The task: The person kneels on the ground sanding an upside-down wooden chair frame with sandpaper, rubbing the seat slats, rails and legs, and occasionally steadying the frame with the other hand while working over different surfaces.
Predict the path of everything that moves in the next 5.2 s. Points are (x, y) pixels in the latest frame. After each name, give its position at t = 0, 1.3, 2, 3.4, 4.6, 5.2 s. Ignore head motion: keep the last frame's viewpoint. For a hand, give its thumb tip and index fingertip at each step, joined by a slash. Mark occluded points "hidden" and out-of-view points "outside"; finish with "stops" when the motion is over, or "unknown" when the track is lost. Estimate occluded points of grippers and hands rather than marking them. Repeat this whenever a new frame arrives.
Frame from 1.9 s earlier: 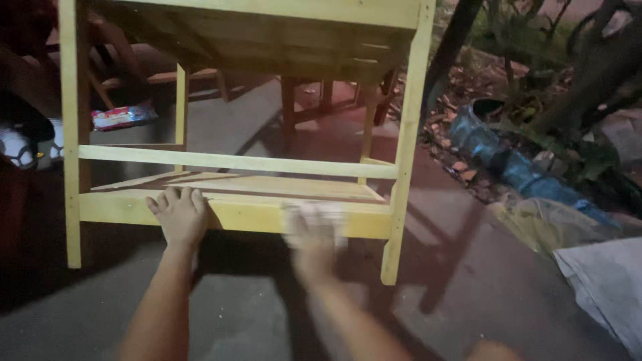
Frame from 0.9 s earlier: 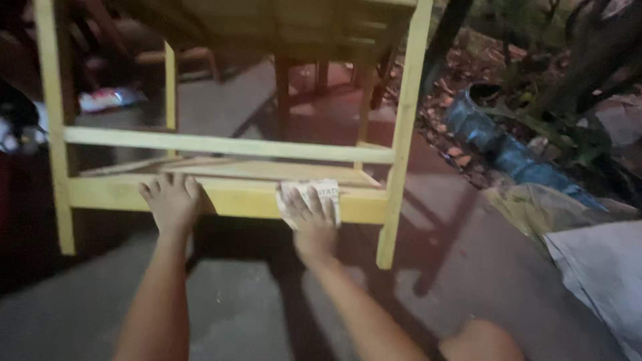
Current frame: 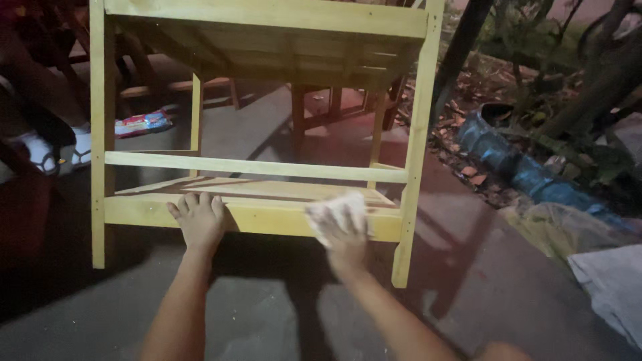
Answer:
sandpaper sheet: (338, 217) (267, 220) (324, 220) (246, 208) (292, 214) (286, 215)
left hand: (220, 196)/(209, 194) (225, 206)/(216, 200) (229, 205)/(218, 199) (215, 207)/(206, 186) (200, 208)/(190, 193) (159, 212)/(150, 192)
right hand: (341, 233)/(324, 210) (292, 243)/(263, 237) (332, 243)/(305, 227) (266, 231)/(236, 215) (304, 237)/(277, 224) (294, 235)/(262, 220)

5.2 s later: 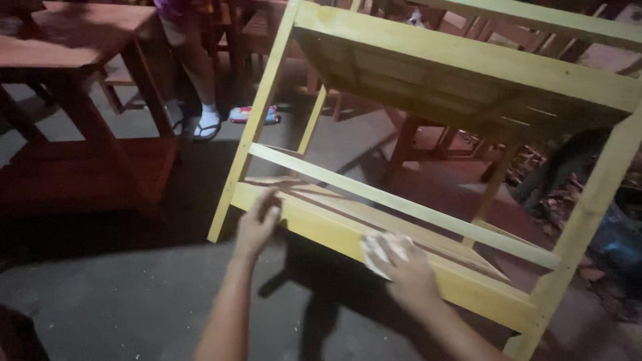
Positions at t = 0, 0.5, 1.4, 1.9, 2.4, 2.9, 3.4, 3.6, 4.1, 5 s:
sandpaper sheet: (387, 252) (337, 237) (351, 241) (276, 206) (264, 205) (375, 256) (552, 326) (624, 349) hidden hidden
left hand: (271, 209)/(267, 188) (265, 215)/(260, 206) (302, 214)/(280, 203) (246, 208)/(234, 198) (230, 230)/(214, 208) (230, 232)/(212, 221) (420, 272)/(426, 242) (481, 307)/(477, 275) (493, 313)/(479, 274) (491, 315)/(477, 276)
right hand: (389, 275)/(362, 249) (339, 258)/(315, 244) (343, 266)/(335, 253) (272, 236)/(263, 222) (269, 235)/(255, 224) (379, 282)/(356, 269) outside/(540, 342) (596, 341)/(609, 322) (540, 313)/(564, 291) (530, 315)/(553, 297)

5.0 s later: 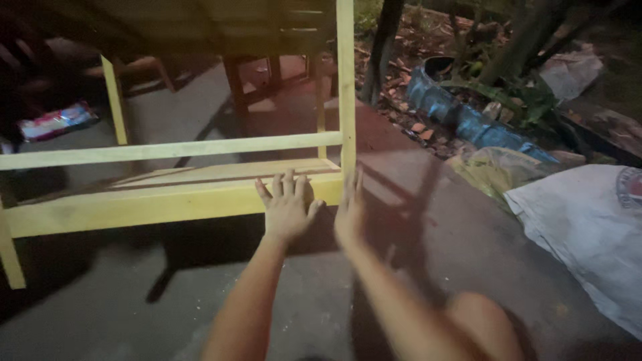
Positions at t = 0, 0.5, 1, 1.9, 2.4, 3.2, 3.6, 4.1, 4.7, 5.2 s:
sandpaper sheet: hidden hidden (367, 209) (371, 218) (370, 225) (340, 248) (332, 234) (324, 233) (333, 216) (332, 223)
left hand: (320, 200)/(302, 177) (320, 201)/(301, 177) (321, 203)/(302, 178) (321, 202)/(303, 177) (321, 202)/(302, 177) (325, 213)/(301, 202) (325, 223)/(337, 220) (328, 224)/(335, 236) (340, 219)/(336, 210) (342, 225)/(335, 217)
right hand: (345, 186)/(355, 165) (352, 195)/(355, 188) (363, 203)/(351, 211) (364, 209)/(360, 208) (367, 217)/(357, 215) (345, 225)/(340, 222) (339, 209)/(341, 202) (351, 212)/(357, 196) (351, 212)/(354, 200) (351, 213)/(353, 201)

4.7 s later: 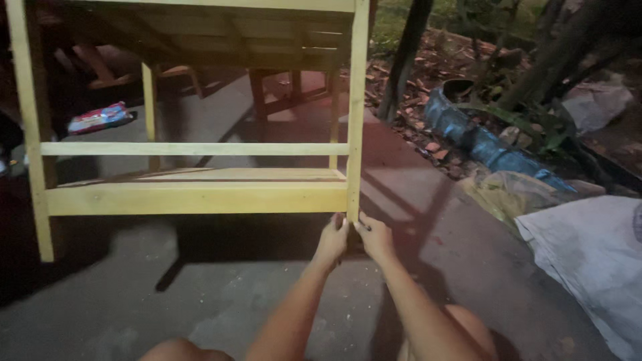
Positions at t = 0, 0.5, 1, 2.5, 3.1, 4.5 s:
sandpaper sheet: (339, 227) (338, 234) (339, 255) (352, 258) (352, 234) (335, 247)
left hand: (346, 230)/(342, 221) (346, 236)/(341, 227) (345, 241)/(342, 231) (352, 254)/(345, 225) (354, 248)/(346, 223) (339, 249)/(338, 235)

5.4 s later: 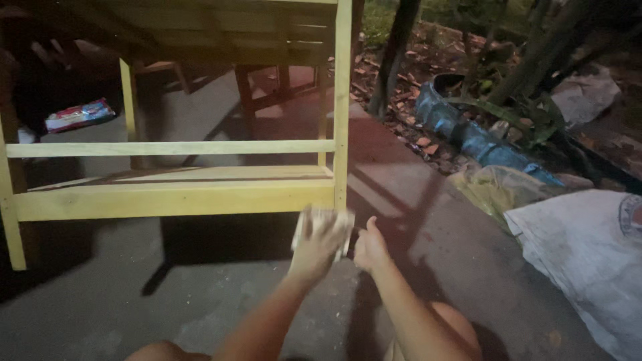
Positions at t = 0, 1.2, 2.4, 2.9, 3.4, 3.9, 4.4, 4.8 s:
sandpaper sheet: (324, 231) (326, 234) (329, 180) (351, 156) (351, 161) (332, 171) (364, 176) (370, 169)
left hand: (337, 240)/(352, 214) (334, 256)/(347, 231) (344, 197)/(339, 175) (331, 155)/(334, 151) (292, 130)/(285, 136) (296, 139)/(290, 147) stops
right hand: (374, 216)/(339, 226) (369, 208)/(345, 223) (355, 164)/(347, 159) (385, 158)/(372, 150) (343, 177)/(341, 167) (307, 190)/(341, 150) (342, 189)/(335, 161) (354, 196)/(336, 173)

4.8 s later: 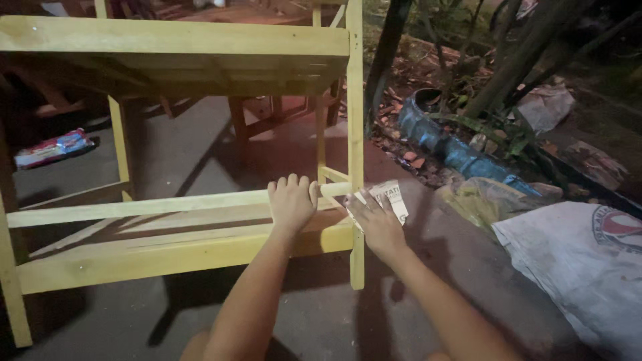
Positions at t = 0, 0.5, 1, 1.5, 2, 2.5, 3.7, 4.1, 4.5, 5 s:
sandpaper sheet: (381, 205) (379, 224) (382, 218) (375, 202) (372, 209) hidden (348, 96) (355, 184) (353, 117) (355, 108)
left hand: (314, 183)/(305, 188) (317, 187)/(306, 190) (321, 192)/(307, 190) (323, 193)/(307, 190) (322, 193)/(306, 190) (320, 194)/(305, 190) (320, 193)/(292, 200) (310, 181)/(292, 197) stops
right hand: (367, 232)/(348, 210) (367, 237)/(350, 214) (368, 239)/(350, 217) (372, 226)/(349, 207) (373, 198)/(365, 195) (355, 185)/(363, 166) (336, 113)/(337, 86) (336, 201)/(332, 177) (333, 136)/(330, 118) (332, 128)/(330, 108)

